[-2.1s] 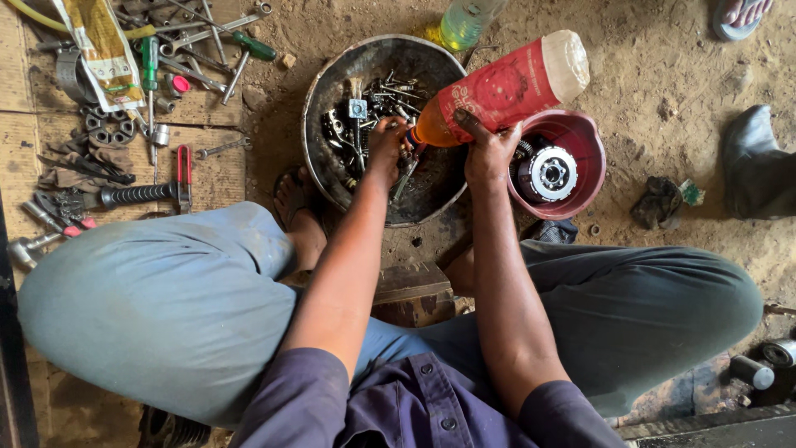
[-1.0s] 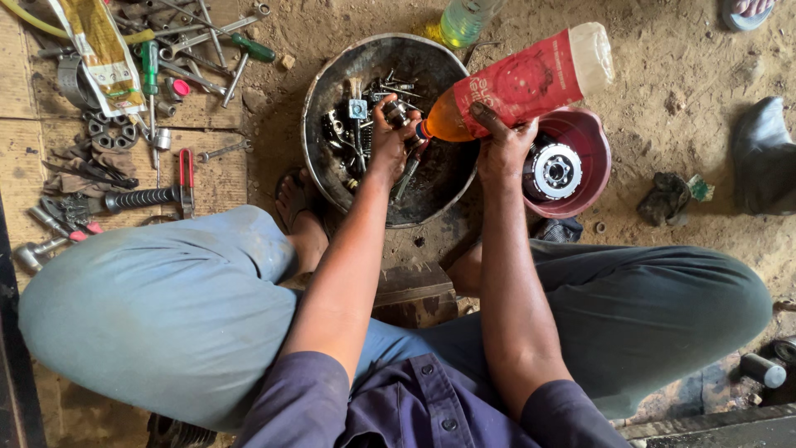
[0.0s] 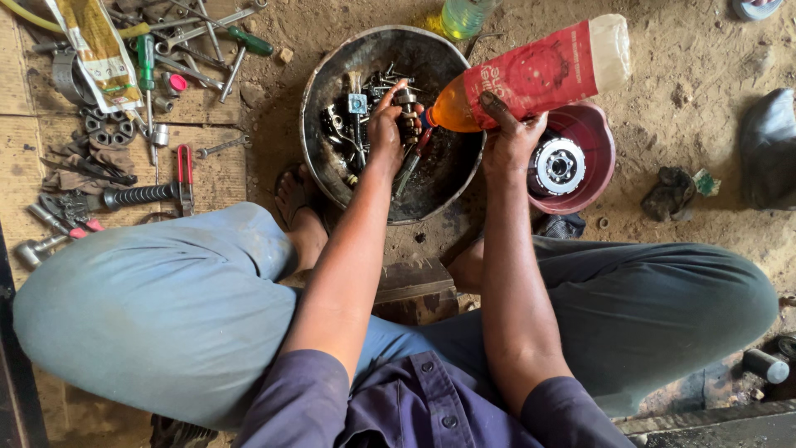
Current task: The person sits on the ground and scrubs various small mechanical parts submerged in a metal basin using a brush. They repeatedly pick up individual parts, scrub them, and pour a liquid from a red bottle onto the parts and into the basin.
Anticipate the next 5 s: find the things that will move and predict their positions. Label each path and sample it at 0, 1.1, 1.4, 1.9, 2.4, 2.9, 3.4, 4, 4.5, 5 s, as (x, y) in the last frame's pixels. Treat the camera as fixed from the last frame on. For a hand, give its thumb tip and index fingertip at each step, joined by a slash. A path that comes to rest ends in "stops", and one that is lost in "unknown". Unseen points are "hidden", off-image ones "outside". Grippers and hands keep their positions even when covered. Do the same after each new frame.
red-labelled plastic bottle with blue cap: (527, 77) (532, 80) (535, 97) (533, 96) (534, 95) (547, 80) (508, 73) stops
short metal camshaft with bearings: (407, 109) (411, 110) (406, 108) (405, 92) (413, 108) (411, 129) (412, 131) (407, 130) stops
left hand: (402, 108)/(399, 78) (403, 98)/(399, 91) (402, 80)/(390, 88) (414, 92)/(402, 96) (420, 129)/(407, 93) (412, 141)/(411, 116) (409, 133)/(409, 109) (410, 130)/(399, 114) (417, 130)/(397, 116) (399, 137)/(401, 117)
right hand: (489, 103)/(527, 79) (494, 101)/(525, 81) (523, 98)/(523, 85) (544, 100)/(525, 82) (544, 99)/(528, 82) (505, 98)/(543, 79) (469, 100)/(515, 70) stops

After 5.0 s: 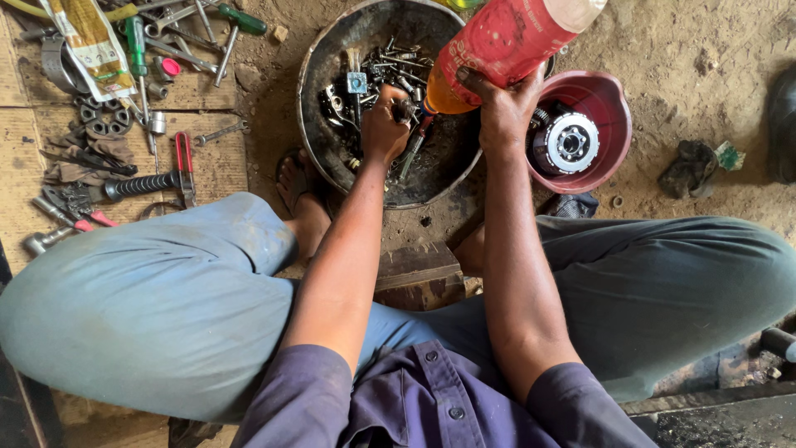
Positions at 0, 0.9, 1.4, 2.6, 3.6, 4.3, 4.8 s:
red-labelled plastic bottle with blue cap: (507, 41) (507, 40) (509, 41) (517, 44) (509, 45) (495, 49) (519, 61)
short metal camshaft with bearings: (403, 109) (406, 109) (407, 106) (403, 108) (400, 114) (401, 128) (396, 122)
left hand: (399, 116)/(400, 94) (410, 106)/(397, 97) (417, 119)/(398, 91) (417, 113)/(396, 97) (405, 126)/(390, 100) (411, 105)/(408, 121) (401, 103)/(397, 107)
right hand: (464, 75)/(514, 36) (463, 76)/(512, 37) (466, 78)/(516, 38) (472, 76)/(519, 43) (466, 79)/(514, 41) (453, 81)/(496, 43) (498, 75)/(501, 61)

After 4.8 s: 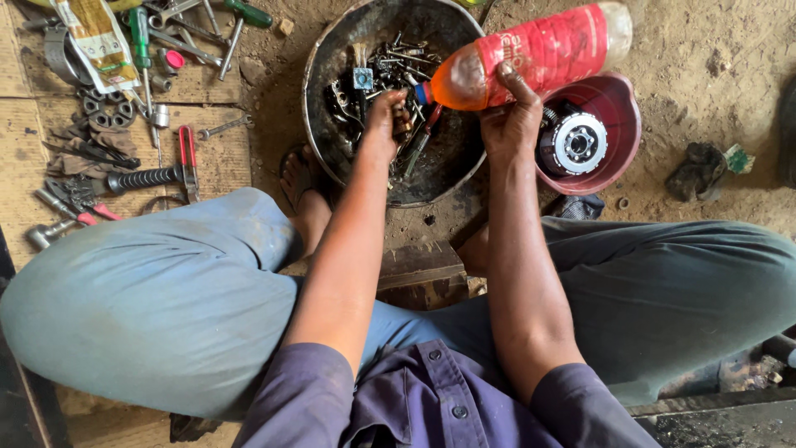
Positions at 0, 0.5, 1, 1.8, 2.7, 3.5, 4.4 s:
red-labelled plastic bottle with blue cap: (529, 57) (521, 58) (526, 45) (531, 43) (553, 46) (544, 49) (530, 54)
short metal camshaft with bearings: (400, 117) (401, 91) (405, 95) (413, 99) (401, 76) (407, 75) (409, 76)
left hand: (406, 98)/(401, 102) (419, 81)/(414, 86) (418, 94)/(412, 87) (423, 91)/(412, 70) (410, 70)/(404, 59) (427, 79)/(405, 58) (426, 84)/(405, 65)
right hand: (506, 72)/(510, 57) (517, 68)/(513, 53) (482, 69)/(531, 37) (484, 70)/(529, 34) (513, 63)/(552, 40) (503, 69)/(545, 38) (494, 73)/(539, 37)

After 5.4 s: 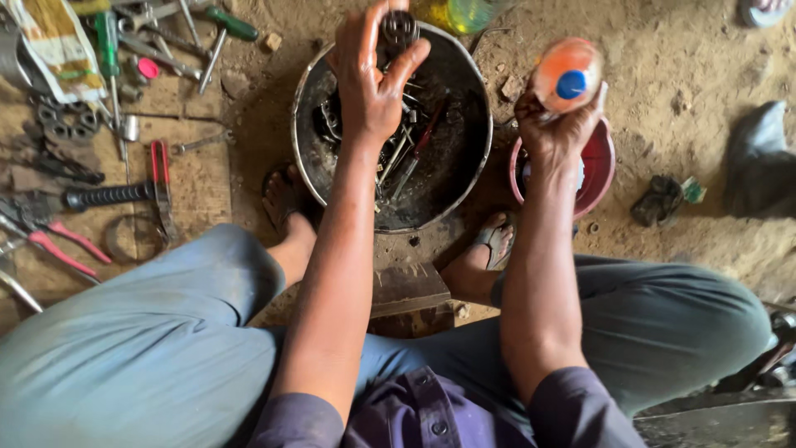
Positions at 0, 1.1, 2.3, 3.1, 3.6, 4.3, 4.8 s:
red-labelled plastic bottle with blue cap: (567, 77) (737, 118) (509, 81) outside (424, 57) (502, 95) (509, 87)
short metal camshaft with bearings: (398, 31) (561, 138) hidden (535, 136) stops
left hand: (418, 55)/(391, 21) (552, 153)/(573, 132) (352, 121)/(355, 107) (369, 125)/(371, 110) (384, 155)/(376, 136) (378, 115)/(373, 100) (370, 139)/(365, 117)
right hand: (604, 81)/(563, 65) (749, 142)/(711, 107) (553, 75)/(509, 66) outside (473, 45)/(436, 44) (547, 91)/(501, 85) (552, 70)/(495, 82)

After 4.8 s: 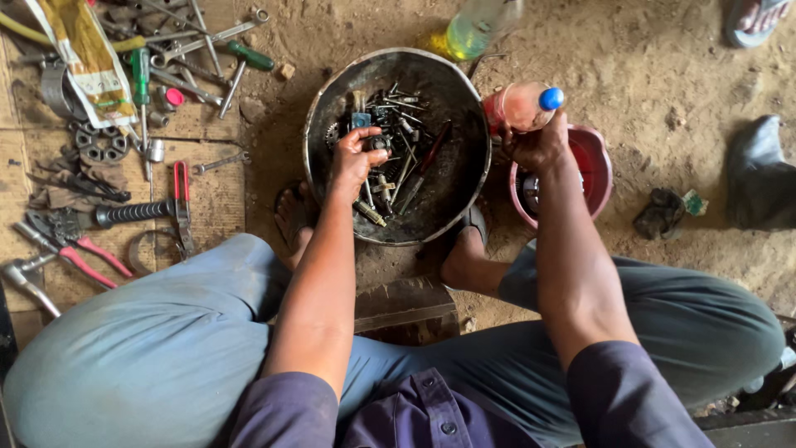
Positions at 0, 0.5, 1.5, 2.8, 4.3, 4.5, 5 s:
red-labelled plastic bottle with blue cap: (519, 107) (516, 120) stops
red-handled cleaning brush: (424, 164) (424, 164) (418, 177) (416, 155) (409, 163) (422, 173) (408, 152)
small dark metal gear: (377, 146) (369, 149) (381, 158) (389, 168) (388, 171) (383, 159) (387, 162)
left hand: (383, 155)/(378, 134) (382, 157)/(373, 140) (375, 149)/(384, 143) (380, 160)/(392, 153) (378, 166)/(388, 159) (378, 156)/(388, 141) (371, 136)/(401, 146)
right hand: (559, 91)/(504, 101) (563, 116)/(521, 121) (410, 187)/(413, 172) (408, 161)/(403, 149) (407, 160)/(400, 153) (417, 172)/(416, 168) (397, 154)/(397, 141)

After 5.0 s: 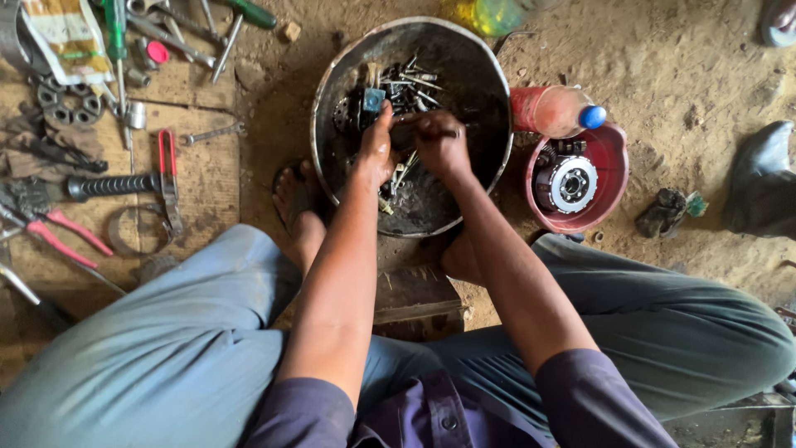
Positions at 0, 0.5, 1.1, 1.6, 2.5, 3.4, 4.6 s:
red-handled cleaning brush: (429, 128) (425, 141) (472, 147) (441, 154) (428, 154) (431, 140) (436, 141)
small dark metal gear: (399, 134) (399, 142) (393, 131) (401, 135) (393, 138) (396, 140) (404, 118)
left hand: (385, 102)/(416, 117) (381, 109)/(409, 129) (389, 104)/(400, 111) (392, 105)/(418, 115) (399, 117)/(411, 102) (389, 122)/(402, 115) (410, 122)/(402, 109)
right hand: (416, 129)/(418, 114) (420, 138)/(411, 128) (427, 151)/(432, 140) (412, 137)/(414, 129) (411, 149)/(407, 130) (419, 137)/(413, 122) (414, 109)/(417, 110)

